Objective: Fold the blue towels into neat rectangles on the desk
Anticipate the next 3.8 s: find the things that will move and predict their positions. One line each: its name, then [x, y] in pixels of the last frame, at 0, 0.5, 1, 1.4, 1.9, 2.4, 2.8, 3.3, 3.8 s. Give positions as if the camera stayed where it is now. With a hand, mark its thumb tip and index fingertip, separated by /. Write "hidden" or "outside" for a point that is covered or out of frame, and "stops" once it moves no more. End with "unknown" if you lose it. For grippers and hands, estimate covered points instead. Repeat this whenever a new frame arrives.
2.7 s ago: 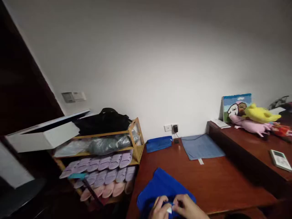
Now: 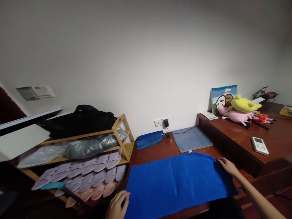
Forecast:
large royal blue towel: [178, 184] [177, 178] stops
right hand: [217, 159]/[217, 161] [206, 153]/[203, 151] [202, 155]/[201, 151] [201, 157]/[200, 152] [166, 163]/[166, 155] [178, 162]/[179, 156] [204, 155]/[203, 150] [183, 158]/[183, 152] [173, 165]/[174, 157]

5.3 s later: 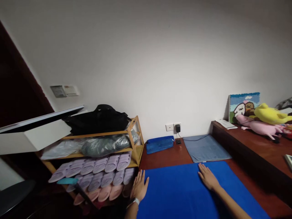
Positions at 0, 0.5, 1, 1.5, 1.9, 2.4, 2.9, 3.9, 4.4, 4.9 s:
left hand: [148, 177]/[144, 170] [147, 177]/[143, 170] [150, 200]/[149, 186] [147, 205]/[146, 191] [148, 205]/[146, 191] [147, 205]/[146, 191] [147, 204]/[146, 190] [152, 175]/[150, 168] stops
right hand: [198, 172]/[198, 164] [220, 167]/[218, 162] [169, 193]/[169, 179] [202, 196]/[202, 184] [241, 193]/[238, 181] [176, 202]/[175, 186] [227, 191]/[226, 181] [180, 177]/[179, 168] [222, 168]/[221, 162] [174, 176]/[173, 166]

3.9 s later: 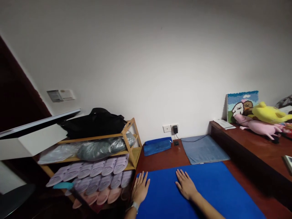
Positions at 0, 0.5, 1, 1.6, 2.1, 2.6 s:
left hand: [148, 179]/[147, 172] [147, 179]/[146, 171] [148, 180]/[146, 172] [147, 179]/[146, 171] [163, 178]/[164, 175] [255, 218]/[256, 215]
right hand: [176, 180]/[176, 171] [220, 170]/[219, 163] [170, 179]/[170, 169] [222, 170]/[220, 163] [224, 165]/[221, 159] [224, 165]/[220, 161]

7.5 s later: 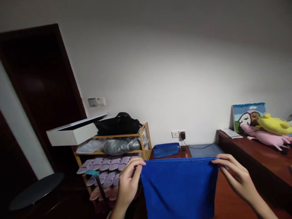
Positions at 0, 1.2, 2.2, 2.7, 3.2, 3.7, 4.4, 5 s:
large royal blue towel: [179, 190] [177, 183] [179, 191] stops
left hand: [141, 162]/[144, 166] [162, 170]/[167, 169] [173, 193]/[172, 183] [176, 199]/[173, 185] [180, 184]/[179, 175] [187, 178]/[185, 170] [167, 177]/[162, 171] [188, 177]/[186, 169]
right hand: [219, 166]/[212, 163] [192, 167]/[188, 166] [192, 192]/[193, 182] [194, 180]/[195, 172] stops

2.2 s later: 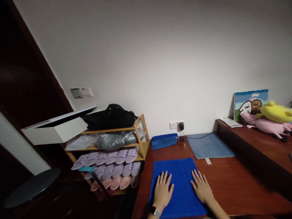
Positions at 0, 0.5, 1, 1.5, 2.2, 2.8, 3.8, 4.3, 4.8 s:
left hand: [172, 185]/[171, 175] [175, 190]/[172, 177] [179, 176]/[178, 167] [186, 169]/[183, 162] [165, 169]/[161, 163] [186, 168]/[184, 161] [165, 168]/[162, 162] [189, 166]/[187, 160] [171, 168]/[168, 161]
right hand: [191, 182]/[191, 172] [193, 171]/[193, 163] [191, 168]/[192, 161] stops

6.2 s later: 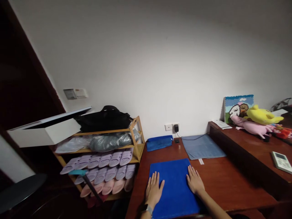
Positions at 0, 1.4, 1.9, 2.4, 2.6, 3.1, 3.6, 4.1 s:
left hand: [164, 180]/[159, 172] [160, 193]/[154, 182] [161, 193]/[156, 182] [191, 196]/[189, 182] [170, 199]/[167, 186] [157, 206]/[155, 190] [158, 201]/[158, 187] [190, 205]/[188, 188]
right hand: [187, 174]/[188, 166] [189, 182]/[190, 173] [192, 195]/[193, 184] [193, 195]/[192, 184] [193, 195]/[192, 183] [194, 203]/[193, 189] stops

